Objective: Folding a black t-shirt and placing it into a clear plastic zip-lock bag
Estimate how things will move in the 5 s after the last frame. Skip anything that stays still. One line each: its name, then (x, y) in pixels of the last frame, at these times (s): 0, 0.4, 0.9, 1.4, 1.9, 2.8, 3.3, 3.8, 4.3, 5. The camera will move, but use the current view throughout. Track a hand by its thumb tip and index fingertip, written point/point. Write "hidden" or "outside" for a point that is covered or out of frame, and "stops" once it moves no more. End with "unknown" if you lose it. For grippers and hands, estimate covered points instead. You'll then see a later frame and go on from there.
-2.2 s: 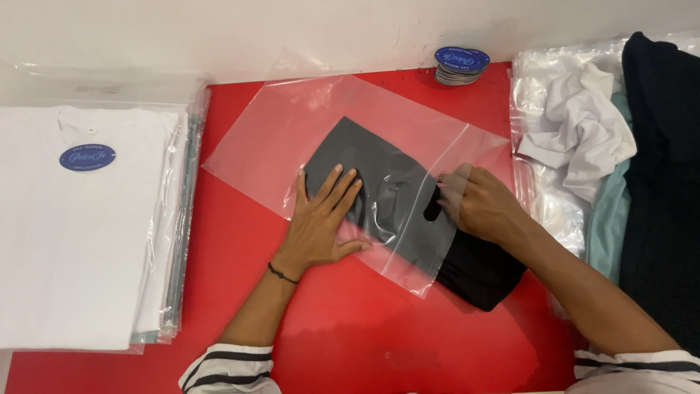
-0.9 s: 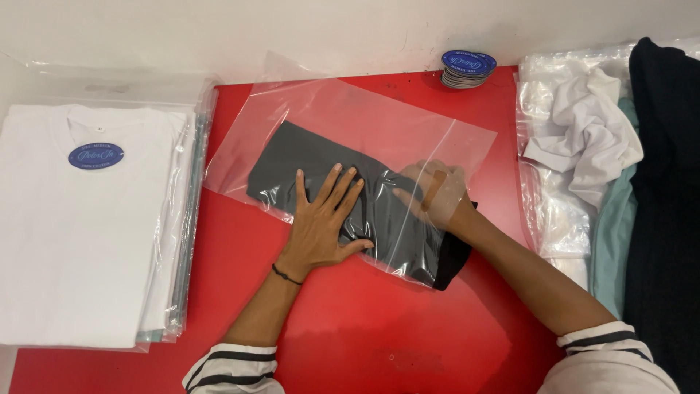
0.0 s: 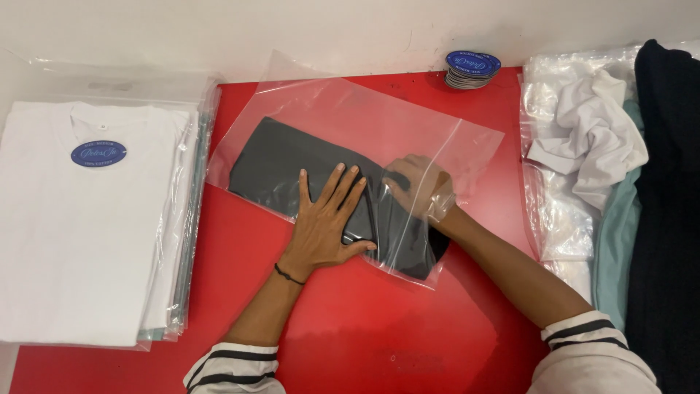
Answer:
black t-shirt: (339, 200) (331, 197) (326, 193) (317, 187) (317, 187) (321, 183) (320, 186) (321, 187) (324, 182) (345, 167)
left hand: (381, 249)/(367, 179) (379, 248)/(363, 177) (381, 246)/(365, 177) (380, 241)/(360, 174) (379, 243)/(360, 174) (354, 207)/(341, 198) (333, 209)/(331, 186) (330, 212)/(336, 184) (347, 221)/(342, 207) (360, 213)/(359, 212)
right hand: (384, 183)/(388, 171) (389, 198)/(388, 162) (381, 207)/(375, 166) (380, 209)/(376, 169) (389, 244)/(374, 229) (398, 158)/(387, 143) (397, 228)/(381, 192) (384, 259)/(367, 223) (394, 177)/(393, 164) (420, 111)/(422, 95)

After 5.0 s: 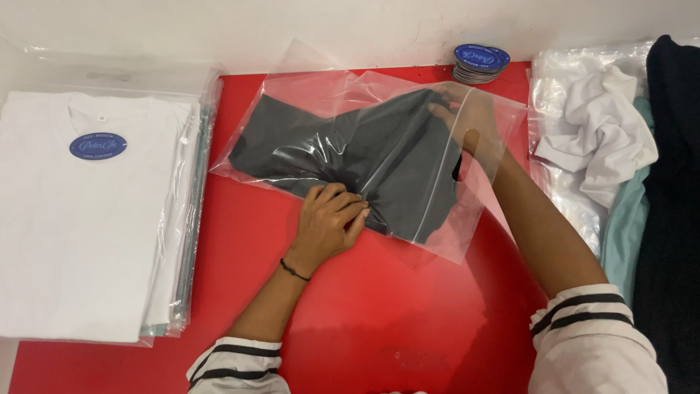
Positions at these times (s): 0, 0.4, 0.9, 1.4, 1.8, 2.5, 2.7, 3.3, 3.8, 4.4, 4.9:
black t-shirt: (350, 162) (354, 162) (350, 165) (345, 160) (350, 159) (358, 180) (358, 181) (353, 179) (349, 175) stops
clear plastic zip-lock bag: (366, 160) (368, 162) (366, 165) (365, 164) (367, 167) (372, 184) (374, 185) (370, 180) (365, 176) stops
left hand: (366, 209)/(364, 208) (366, 212)/(363, 200) (345, 196)/(339, 195) (339, 196)/(332, 184) (344, 200)/(338, 195) (335, 191)/(316, 175) (334, 191)/(317, 177) (346, 195)/(317, 169) (338, 191)/(309, 164) (341, 192)/(308, 163) (343, 193)/(310, 163)
right hand: (428, 105)/(430, 89) (459, 110)/(443, 89) (389, 174)/(375, 160) (341, 147)/(330, 135) (352, 131)/(346, 105) (335, 156)/(338, 124) (325, 135)/(329, 106) (309, 165)/(301, 129) (293, 133)/(295, 102) (284, 138)/(285, 91) (277, 132)/(284, 88)

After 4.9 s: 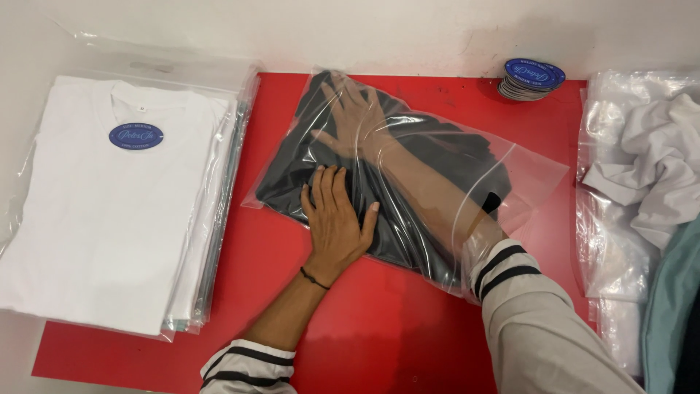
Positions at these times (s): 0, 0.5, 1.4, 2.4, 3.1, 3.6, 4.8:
black t-shirt: (381, 180) (383, 182) (365, 189) (369, 188) (366, 190) (363, 183) (360, 181)
clear plastic zip-lock bag: (398, 183) (404, 191) (393, 198) (391, 198) (386, 199) (386, 192) (382, 189)
left hand: (377, 203)/(345, 170) (379, 204)/(347, 170) (315, 177)/(292, 152) (346, 186)/(308, 163) (348, 187)/(311, 161) (343, 187)/(307, 162) (341, 187)/(303, 164)
right hand: (313, 134)/(324, 89) (345, 175)/(335, 130) (314, 185)/(301, 156) (432, 211)/(445, 160) (419, 243)/(420, 191) (434, 229)/(440, 173) (437, 247)/(457, 175)

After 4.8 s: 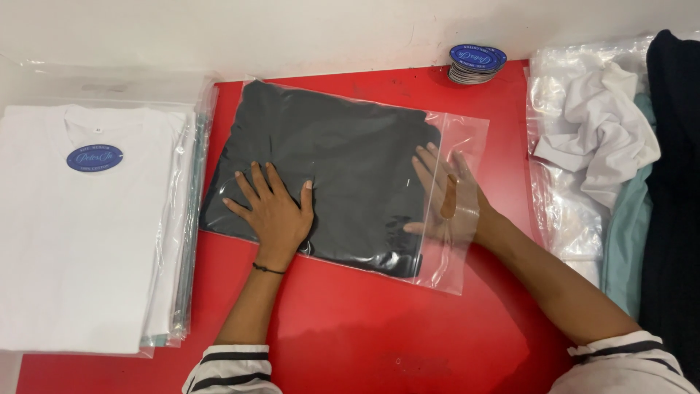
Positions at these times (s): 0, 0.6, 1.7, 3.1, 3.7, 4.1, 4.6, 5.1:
black t-shirt: (324, 177) (321, 177) (317, 177) (330, 202) (333, 202) stops
clear plastic zip-lock bag: (346, 183) (344, 182) (343, 180) (354, 193) stops
left hand: (306, 186)/(267, 168) (305, 187)/(267, 168) (304, 181)/(266, 167) (326, 194)/(314, 167) (338, 202)/(330, 165) (338, 201)/(330, 165) (333, 197)/(329, 164) (330, 196)/(328, 163)
right hand: (405, 232)/(415, 161) (405, 232)/(409, 155) (398, 206)/(403, 142) (423, 193)/(415, 171) (396, 220)/(393, 179) (402, 222)/(398, 177) (503, 141)/(503, 121) (453, 159)/(456, 146)

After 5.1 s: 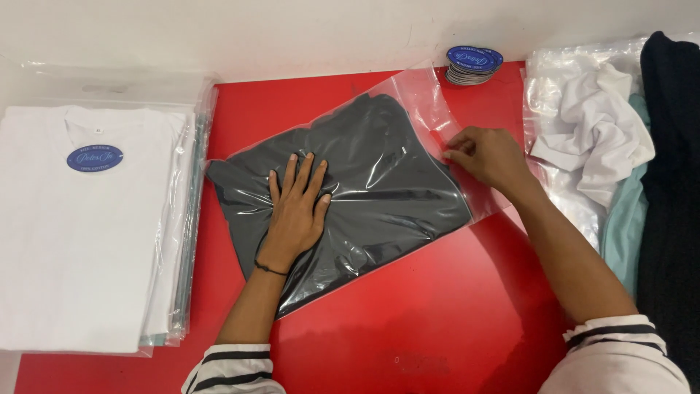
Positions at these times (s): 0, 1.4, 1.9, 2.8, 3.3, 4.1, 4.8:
blue oval brand tag: (475, 58) (475, 58) (473, 59) (466, 83) (461, 86) (396, 178) (375, 180)
right hand: (450, 158)/(452, 145) (473, 90)/(473, 77) (486, 67)/(476, 62) (481, 90)/(473, 70) (468, 96)/(487, 56) (406, 173)/(396, 156) (394, 173)/(386, 165)

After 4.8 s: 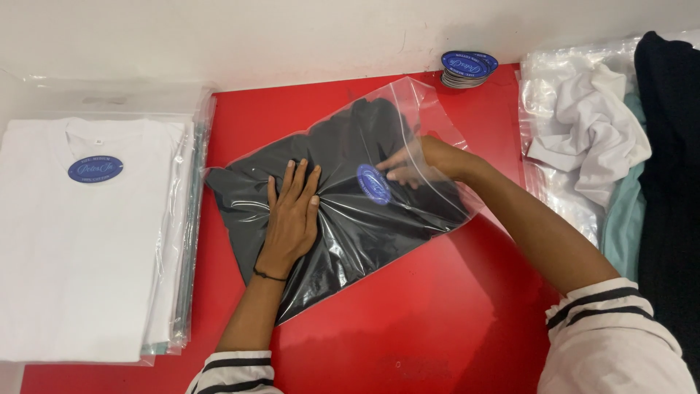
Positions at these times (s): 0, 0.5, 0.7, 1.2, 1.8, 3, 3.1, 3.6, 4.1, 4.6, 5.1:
black t-shirt: (332, 206) (336, 207) (337, 218) (353, 231) (363, 234) (368, 238) stops
clear plastic zip-lock bag: (348, 197) (356, 198) (352, 207) (353, 219) (360, 220) (365, 218) stops
blue oval brand tag: (373, 184) (373, 184) (370, 182) (356, 174) (357, 180) (363, 184) stops
left hand: (315, 196)/(319, 168) (338, 209)/(318, 172) (344, 216)/(313, 181) (342, 192)/(306, 171) (281, 132)/(256, 129) (302, 125)/(299, 129) (298, 124)/(296, 126) (305, 127)/(298, 125) (309, 127)/(301, 124) (307, 127)/(300, 122) (312, 134)/(307, 133)
right hand: (391, 177)/(383, 169) (475, 115)/(492, 78) (449, 164)/(445, 157) (406, 220)/(402, 189) (407, 204)/(405, 185) (336, 147)/(337, 119) (329, 144)/(332, 121) (318, 134)/(326, 130) stops

